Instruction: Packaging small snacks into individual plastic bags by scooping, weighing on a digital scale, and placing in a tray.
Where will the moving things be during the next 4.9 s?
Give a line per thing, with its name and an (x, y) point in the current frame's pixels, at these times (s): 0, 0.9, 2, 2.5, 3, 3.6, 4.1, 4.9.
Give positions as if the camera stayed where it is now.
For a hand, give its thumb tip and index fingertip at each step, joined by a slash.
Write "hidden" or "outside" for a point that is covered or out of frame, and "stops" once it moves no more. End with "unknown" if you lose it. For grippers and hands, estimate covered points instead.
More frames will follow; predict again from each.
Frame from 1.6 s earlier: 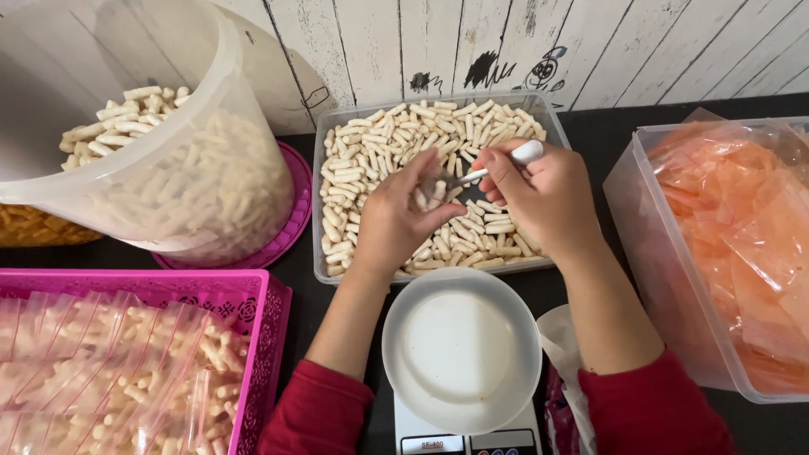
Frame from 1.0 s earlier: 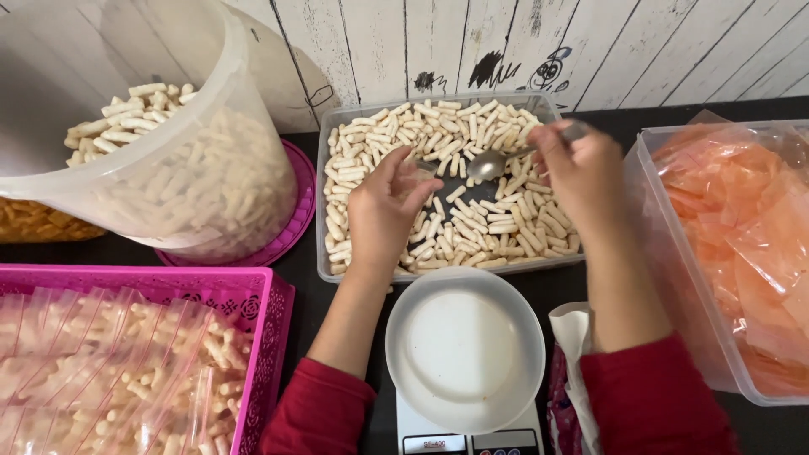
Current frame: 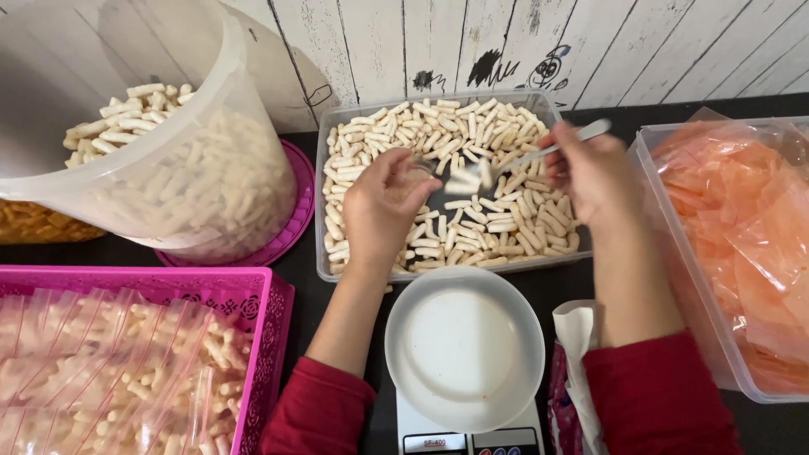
metal spoon: (531, 155) (496, 166) (509, 153) (515, 157) (487, 187) (543, 144) (537, 150) (538, 153)
small clear zip bag: (415, 179) (436, 187) (420, 189) (420, 184) (417, 184) (423, 188) stops
left hand: (449, 186)/(411, 152) (470, 211)/(439, 153) (459, 202)/(420, 145) (460, 193)/(410, 134) (431, 205)/(404, 134) (450, 198)/(398, 125) (465, 213)/(407, 126) (444, 203)/(396, 124)
right hand: (562, 122)/(548, 143) (507, 139)/(496, 156) (544, 115)/(520, 147) (530, 143)/(524, 153) (505, 161)/(493, 175) (584, 103)/(560, 127) (561, 112)/(549, 137) (571, 118)/(550, 139)

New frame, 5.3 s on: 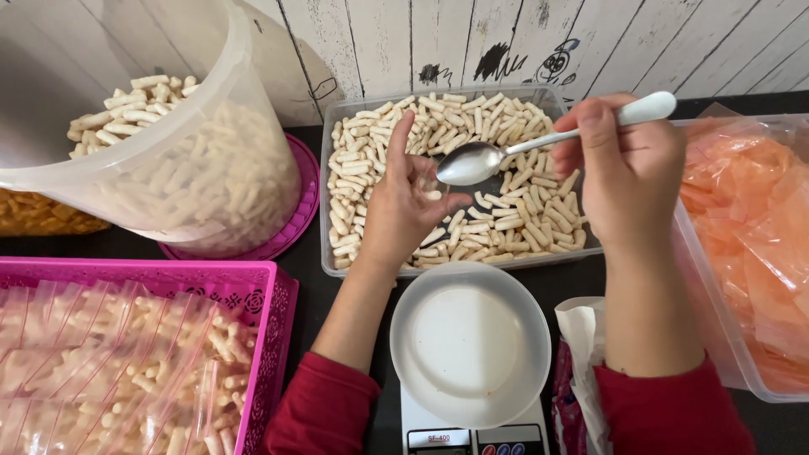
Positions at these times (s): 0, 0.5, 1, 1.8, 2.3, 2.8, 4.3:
metal spoon: (550, 139) (545, 145) (521, 152) (550, 127) (512, 197) (517, 234) (524, 231)
small clear zip bag: (427, 188) (428, 190) (430, 194) (424, 183) (426, 188) (438, 187) (463, 277)
left hand: (469, 203)/(406, 118) (468, 202)/(404, 117) (476, 209)/(419, 120) (453, 192)/(419, 176) (435, 170)/(442, 158) (421, 160)/(445, 139) (448, 265)/(435, 259)
right hand: (590, 104)/(563, 130) (578, 112)/(558, 134) (549, 119)/(529, 143) (569, 110)/(548, 123) (514, 213)/(509, 192) (522, 246)/(520, 242) (495, 261)/(493, 249)

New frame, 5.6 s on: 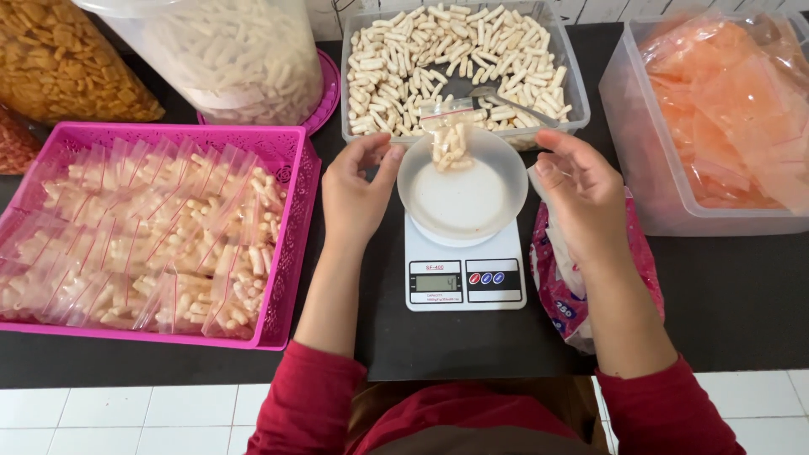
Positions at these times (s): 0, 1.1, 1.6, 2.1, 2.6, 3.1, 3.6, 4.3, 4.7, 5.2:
small clear zip bag: (450, 136) (352, 134) (274, 166) (279, 188) (271, 194) hidden hidden hidden hidden hidden
small clear zip bag: hidden hidden hidden hidden hidden hidden hidden (670, 107) (477, 39) (454, 57)
left hand: (400, 147)/(388, 136) (325, 118)/(319, 112) (265, 171)/(258, 184) (258, 180)/(253, 173) (244, 180)/(238, 181) (413, 92)/(395, 86) (709, 150)/(729, 125) (659, 86)/(658, 78) (472, 34)/(461, 30) (444, 57)/(451, 35)
right hand: (536, 162)/(543, 131) (346, 93)/(340, 84) (257, 147)/(259, 149) (279, 176)/(281, 176) (279, 184)/(274, 179) (445, 119)/(435, 103) (760, 167)/(766, 164) (729, 83)/(736, 70) (511, 27)/outside (463, 38)/(459, 28)

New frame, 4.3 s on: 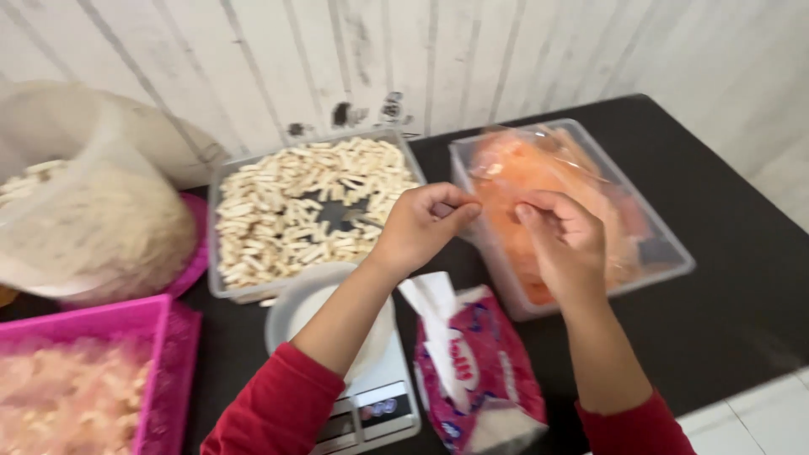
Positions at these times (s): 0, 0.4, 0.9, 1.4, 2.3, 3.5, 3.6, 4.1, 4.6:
metal spoon: (372, 224) (372, 224) hidden hidden (371, 222) (345, 223) (347, 221) (375, 174) (351, 184)
small clear zip bag: (490, 225) (319, 192) (309, 203) (305, 212) (287, 215) (264, 203) (265, 206) (287, 213) (294, 216)
left hand: (476, 211)/(475, 203) (315, 189)/(304, 187) (303, 201)/(303, 184) (306, 215)/(303, 212) (324, 211)/(299, 191) (294, 204)/(263, 178) (293, 203)/(264, 179) (316, 221)/(292, 194) (323, 232)/(300, 199)
right hand: (521, 207)/(524, 195) (345, 181)/(348, 158) (311, 189)/(306, 181) (320, 210)/(309, 209) (377, 245)/(390, 232) (347, 206)/(344, 218) (355, 196)/(351, 209) (392, 148)/(384, 162) (363, 156)/(357, 173)

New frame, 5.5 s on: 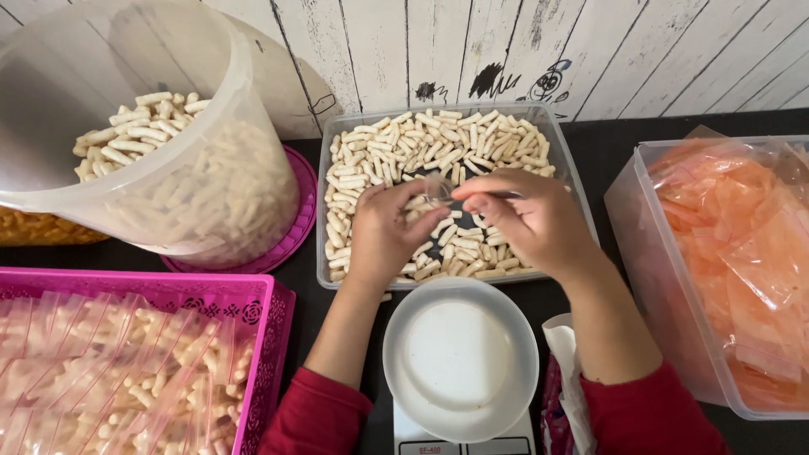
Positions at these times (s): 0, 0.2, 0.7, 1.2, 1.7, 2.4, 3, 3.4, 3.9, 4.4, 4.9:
metal spoon: (478, 193) (517, 159) (458, 213) (476, 207) (546, 156) (493, 182) (515, 171) (486, 185) (468, 218) (523, 170) (541, 165)
small clear zip bag: (426, 200) (413, 190) (402, 179) (402, 179) (434, 196) (433, 207) (421, 206) (400, 187) (400, 187) (411, 198) (427, 214)
left hand: (455, 218)/(435, 188) (439, 204)/(418, 182) (419, 192)/(385, 162) (421, 193)/(388, 159) (444, 216)/(435, 173) (457, 225)/(435, 177) (448, 216)/(426, 176) (426, 194)/(396, 163) (429, 196)/(397, 163) (452, 207)/(419, 172) (456, 224)/(442, 190)
right hand: (474, 187)/(460, 188) (554, 147)/(524, 153) (474, 195)/(463, 200) (500, 179)/(487, 194) (587, 128)/(565, 148) (513, 159)/(494, 175) (545, 159)/(521, 166) (500, 177)/(494, 178) (482, 197)/(472, 204) (551, 146)/(534, 156) (577, 131)/(558, 151)

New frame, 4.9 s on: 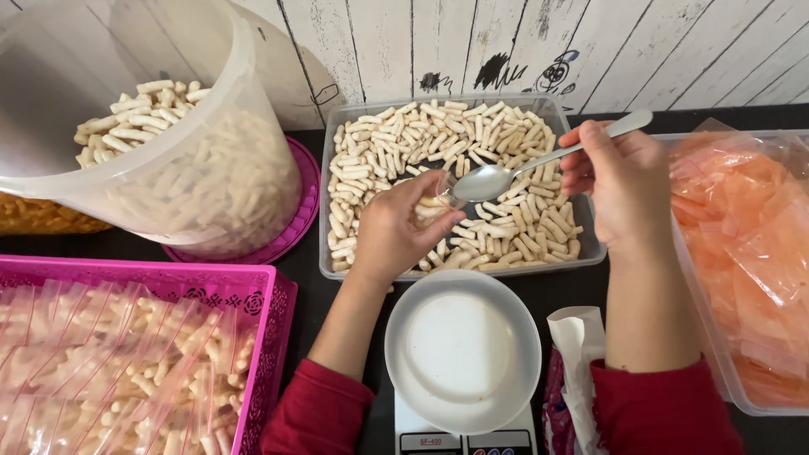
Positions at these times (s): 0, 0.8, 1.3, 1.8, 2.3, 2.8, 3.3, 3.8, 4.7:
metal spoon: (549, 157) (474, 207) (500, 183) (536, 147) (522, 151) (522, 153) (525, 150) (519, 240) hidden
small clear zip bag: (432, 206) (403, 179) (407, 181) (425, 193) (420, 189) (420, 190) (396, 182) (412, 211) (455, 236)
left hand: (461, 216)/(448, 181) (431, 184)/(395, 155) (442, 186)/(407, 154) (457, 206)/(432, 170) (451, 199)/(424, 164) (449, 198)/(426, 159) (401, 168)/(411, 164) (416, 179)/(428, 160) (455, 203)/(451, 192)
right hand: (586, 122)/(566, 143) (487, 188)/(479, 196) (521, 161)/(510, 170) (572, 124)/(556, 133) (551, 131)/(532, 142) (560, 129)/(536, 143) (536, 153)/(520, 150) (512, 254)/(503, 234) (467, 202)/(468, 181)

